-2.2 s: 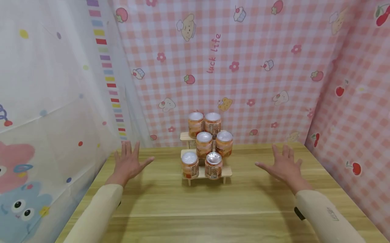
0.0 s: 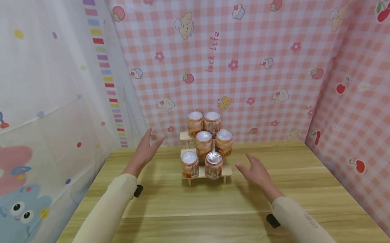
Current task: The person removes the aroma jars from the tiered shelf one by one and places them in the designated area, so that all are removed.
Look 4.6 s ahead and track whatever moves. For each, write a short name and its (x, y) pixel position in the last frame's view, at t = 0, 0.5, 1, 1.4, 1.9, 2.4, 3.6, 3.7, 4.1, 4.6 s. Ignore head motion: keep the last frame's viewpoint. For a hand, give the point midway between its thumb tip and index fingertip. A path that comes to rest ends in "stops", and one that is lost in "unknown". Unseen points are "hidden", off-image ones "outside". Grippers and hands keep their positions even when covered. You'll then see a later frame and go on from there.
orange aroma jar with silver lid: (196, 123) (196, 123) (196, 123) (196, 123) (196, 123) (195, 123) (187, 119) (185, 119) (176, 121) (169, 134)
left hand: (157, 130) (163, 128) (168, 124) (173, 121) (183, 117) (191, 117) (187, 114) (184, 113) (176, 115) (169, 128)
right hand: (239, 156) (234, 162) (229, 168) stops

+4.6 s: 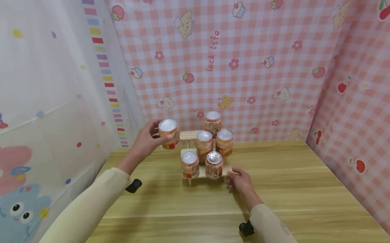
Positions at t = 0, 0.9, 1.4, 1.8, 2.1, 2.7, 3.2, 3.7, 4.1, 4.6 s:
orange aroma jar with silver lid: (169, 134) (179, 176) (184, 188) (189, 193) stops
left hand: (169, 128) (179, 168) (184, 181) (188, 185) (190, 186) (190, 185) (183, 179) (175, 167) (174, 151) (183, 131)

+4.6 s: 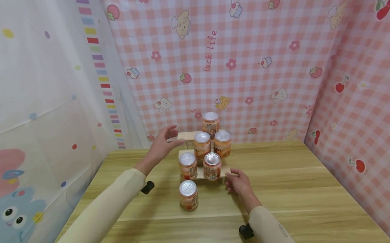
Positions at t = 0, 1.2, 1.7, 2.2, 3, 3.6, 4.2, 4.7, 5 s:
orange aroma jar with silver lid: (210, 124) (211, 123) (211, 123) (207, 118) (178, 113) (159, 132) (154, 161) (160, 180) (163, 186)
left hand: (180, 132) (207, 115) (211, 118) (206, 113) (179, 107) (160, 125) (154, 153) (160, 173) (163, 179)

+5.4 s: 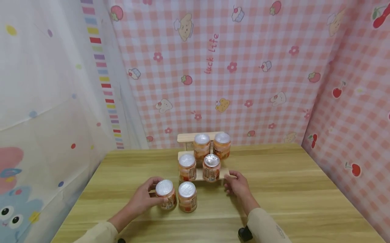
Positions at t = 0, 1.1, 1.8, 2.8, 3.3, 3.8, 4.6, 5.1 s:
orange aroma jar with silver lid: (202, 145) (202, 145) (202, 145) (202, 145) (200, 143) (192, 133) (162, 132) (146, 142)
left hand: (166, 186) (171, 156) (196, 137) (202, 140) (200, 137) (193, 126) (163, 126) (146, 136)

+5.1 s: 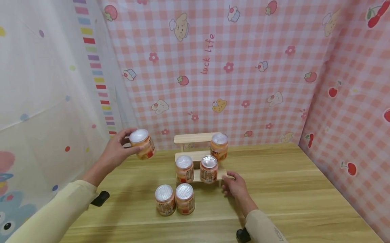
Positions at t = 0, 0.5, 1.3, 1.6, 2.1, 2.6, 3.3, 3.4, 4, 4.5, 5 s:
orange aroma jar with silver lid: (142, 144) (137, 157) (138, 182) (140, 191) (141, 200) (142, 201) (146, 204) stops
left hand: (142, 137) (137, 150) (139, 173) (141, 182) (143, 190) (143, 188) (145, 160) (148, 154) (169, 129) (174, 128) (176, 134)
right hand: (222, 172) (222, 172) (222, 172) (222, 173) (222, 172) (222, 173) (222, 173) (222, 173) (223, 173) (237, 160) (228, 137)

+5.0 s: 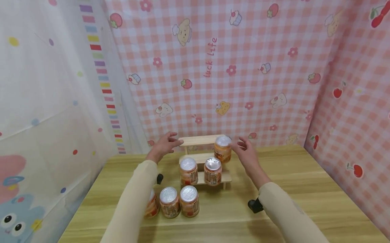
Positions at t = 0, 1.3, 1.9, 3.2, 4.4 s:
orange aroma jar with silver lid: (223, 148) (225, 148) (232, 147) (224, 191) (210, 201)
right hand: (232, 139) (221, 143) (228, 142) (220, 184) (209, 192)

